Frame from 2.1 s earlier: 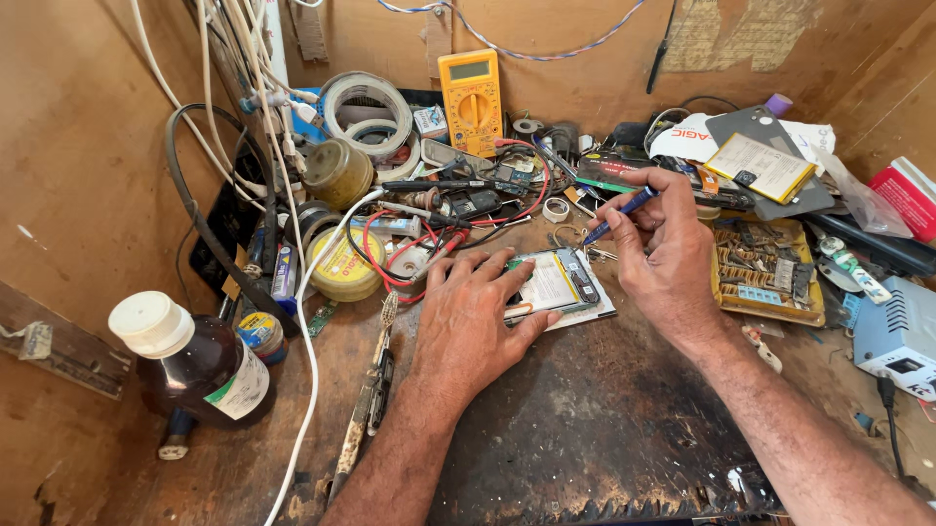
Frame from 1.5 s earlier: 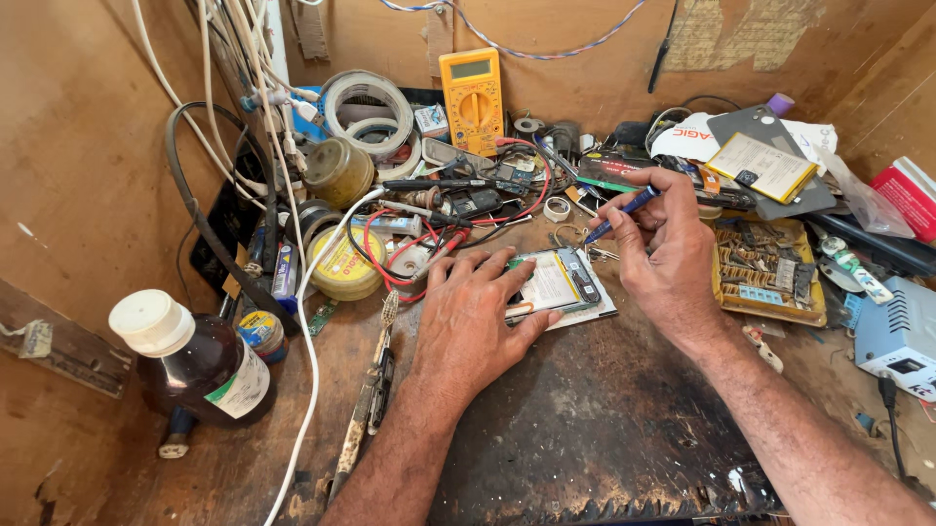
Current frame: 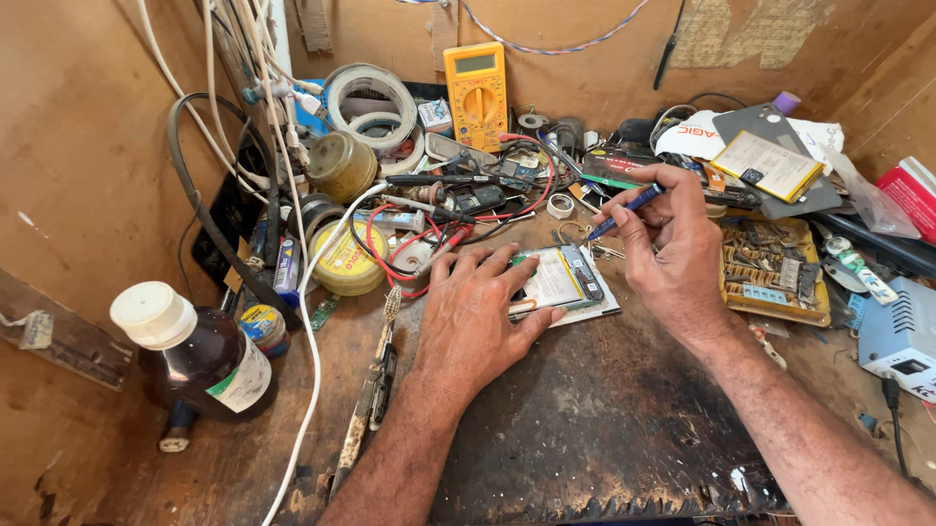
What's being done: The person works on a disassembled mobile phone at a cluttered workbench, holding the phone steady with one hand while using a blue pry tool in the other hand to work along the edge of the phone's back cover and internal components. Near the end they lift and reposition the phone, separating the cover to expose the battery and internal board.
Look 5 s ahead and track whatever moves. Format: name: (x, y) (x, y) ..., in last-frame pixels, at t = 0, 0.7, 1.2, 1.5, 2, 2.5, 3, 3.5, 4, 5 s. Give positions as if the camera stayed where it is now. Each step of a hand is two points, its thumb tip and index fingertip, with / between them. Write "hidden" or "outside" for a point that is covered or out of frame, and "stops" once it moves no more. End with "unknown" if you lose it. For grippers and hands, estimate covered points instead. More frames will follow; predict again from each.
blue precision screwdriver: (624, 213) (614, 211) (604, 206) (598, 204) (603, 201) (598, 202) stops
left hand: (556, 317)/(531, 262) (554, 317)/(529, 262) (554, 317)/(529, 263) (553, 317)/(528, 262) (551, 326)/(493, 207) (545, 327)/(494, 207) (540, 327)/(498, 213) (543, 327)/(509, 226) (540, 324)/(526, 271) (539, 324)/(528, 271)
right hand: (618, 210)/(636, 175) (604, 204)/(623, 180) (591, 205)/(604, 192) (585, 208)/(597, 191) (586, 202)/(607, 185) (579, 199)/(609, 184) (576, 207)/(601, 183) (583, 209)/(600, 186) (567, 202)/(593, 180) (574, 200)/(602, 178)

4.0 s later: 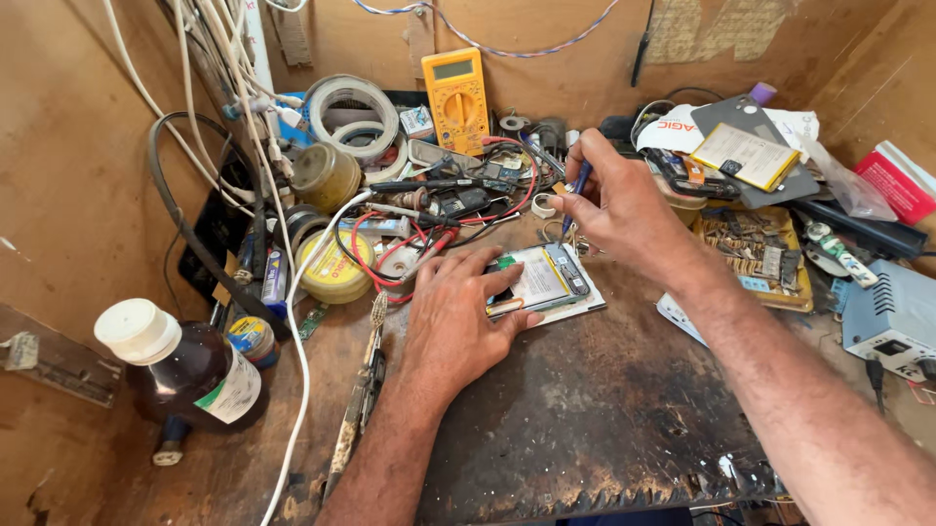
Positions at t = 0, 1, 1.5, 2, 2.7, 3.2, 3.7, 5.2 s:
blue precision screwdriver: (575, 199) (578, 199) (576, 197) (576, 197) (661, 225) (639, 281) (632, 281) (591, 247)
right hand: (553, 202)/(577, 179) (560, 199)/(585, 176) (555, 202)/(569, 182) (560, 199)/(575, 180) (640, 241)/(642, 239) (610, 298)/(618, 281) (604, 294)/(613, 268) (566, 250)/(571, 250)

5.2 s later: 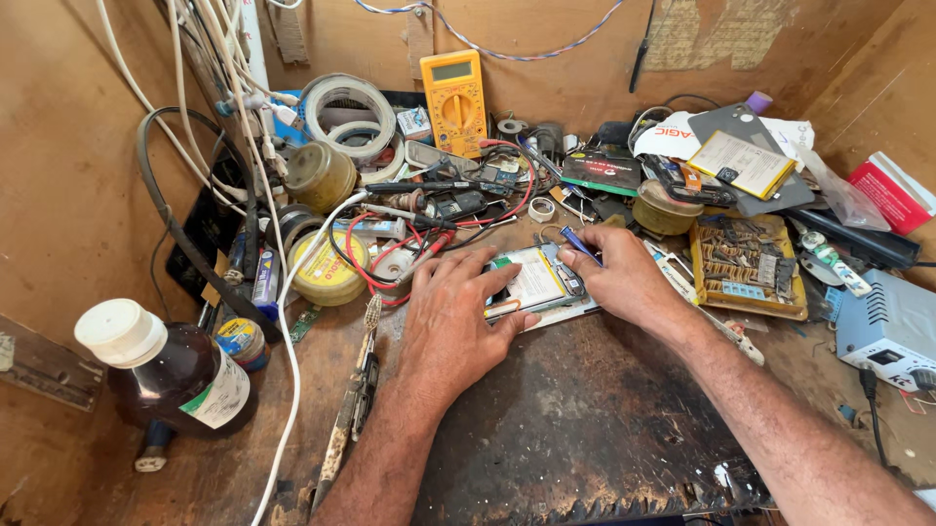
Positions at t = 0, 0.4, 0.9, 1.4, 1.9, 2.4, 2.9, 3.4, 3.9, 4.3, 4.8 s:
blue precision screwdriver: (586, 251) (591, 250) (589, 250) (591, 247) (591, 247) (593, 246) (591, 247) (587, 244) (591, 243) (622, 193) (622, 210)
right hand: (562, 254)/(567, 254) (565, 252)/(569, 252) (565, 254)/(574, 255) (568, 251)/(574, 253) (564, 251)/(578, 255) (568, 252)/(574, 256) (566, 252)/(576, 257) (562, 253)/(578, 259) (565, 250)/(574, 260) (609, 204)/(600, 210) (613, 207)/(633, 176)

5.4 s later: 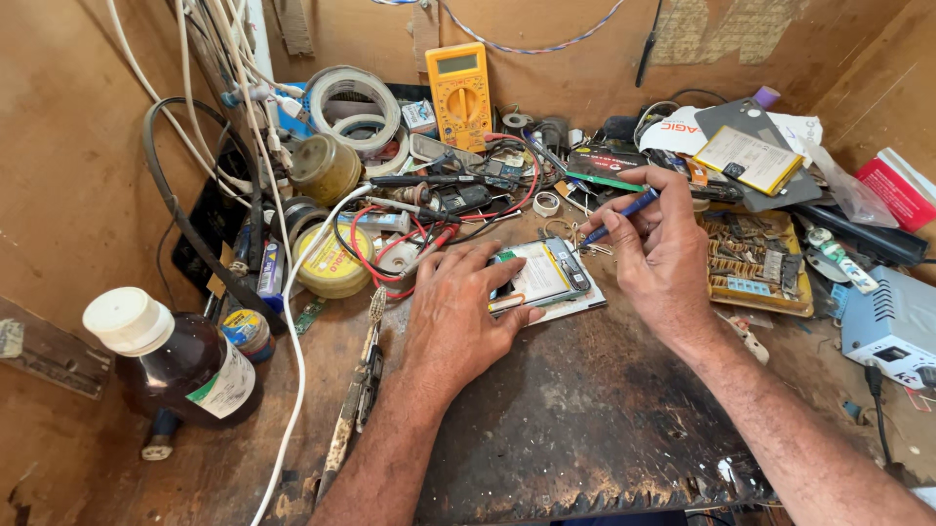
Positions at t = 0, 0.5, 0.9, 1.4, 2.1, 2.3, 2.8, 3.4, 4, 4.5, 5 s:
blue precision screwdriver: (617, 218) (615, 220) (609, 217) (595, 207) (588, 207) (589, 208) (590, 207) (587, 208) (678, 276) (672, 283) (647, 262)
right hand: (610, 214)/(624, 180) (608, 215)/(623, 181) (592, 209)/(613, 197) (574, 213)/(591, 192) (567, 209)/(594, 186) (573, 216)/(588, 195) (576, 218)/(589, 194) (565, 206)/(593, 181) (646, 309)/(661, 264) (637, 309)/(657, 286) (629, 276)/(638, 274)

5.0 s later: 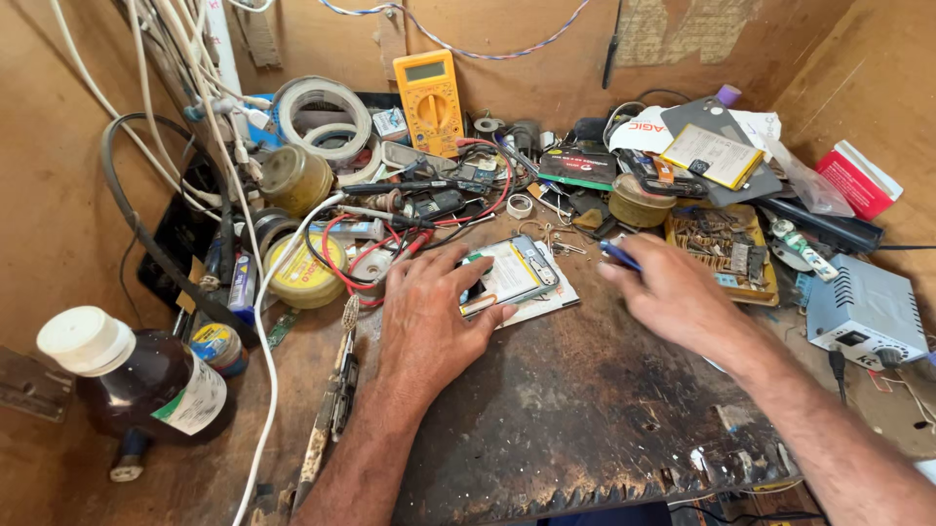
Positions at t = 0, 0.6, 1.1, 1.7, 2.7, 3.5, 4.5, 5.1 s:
blue precision screwdriver: (623, 259) (576, 264) (584, 265) (577, 259) (618, 272) (582, 238) (568, 246) (571, 243)
left hand: (508, 314)/(484, 264) (509, 310)/(474, 236) stops
right hand: (607, 274)/(616, 271) (560, 271)/(572, 265) (562, 273)/(571, 266) (551, 268)/(563, 261) (598, 288)/(603, 272) (566, 245)/(572, 245) (545, 254)/(555, 250) (547, 251)/(555, 254)

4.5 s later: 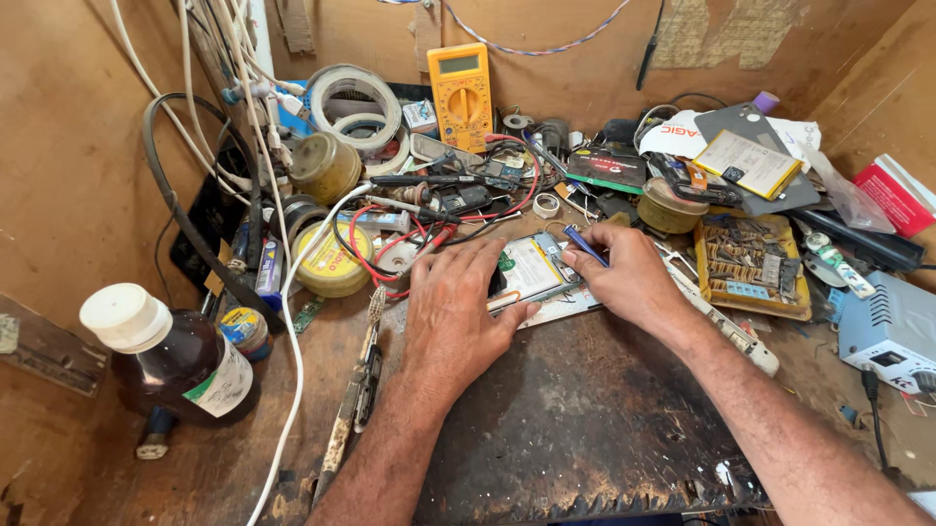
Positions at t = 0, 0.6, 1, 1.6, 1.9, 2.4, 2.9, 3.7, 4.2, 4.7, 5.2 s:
blue precision screwdriver: (589, 248) (592, 245) (612, 213) (620, 219) (619, 224) (620, 226) (622, 226) (612, 221) (599, 211) stops
left hand: (532, 311)/(497, 238) (530, 312)/(497, 238) (531, 312)/(498, 239) (530, 316)/(506, 265) stops
right hand: (565, 256)/(575, 252) (568, 253)/(574, 256) (597, 225)/(597, 232) (615, 216)/(632, 181) (611, 223)/(627, 186) (613, 224)/(632, 187) (616, 224)/(634, 188) (608, 222)/(616, 189) (584, 211)/(593, 188) (574, 205)/(607, 198) (577, 213)/(590, 193)

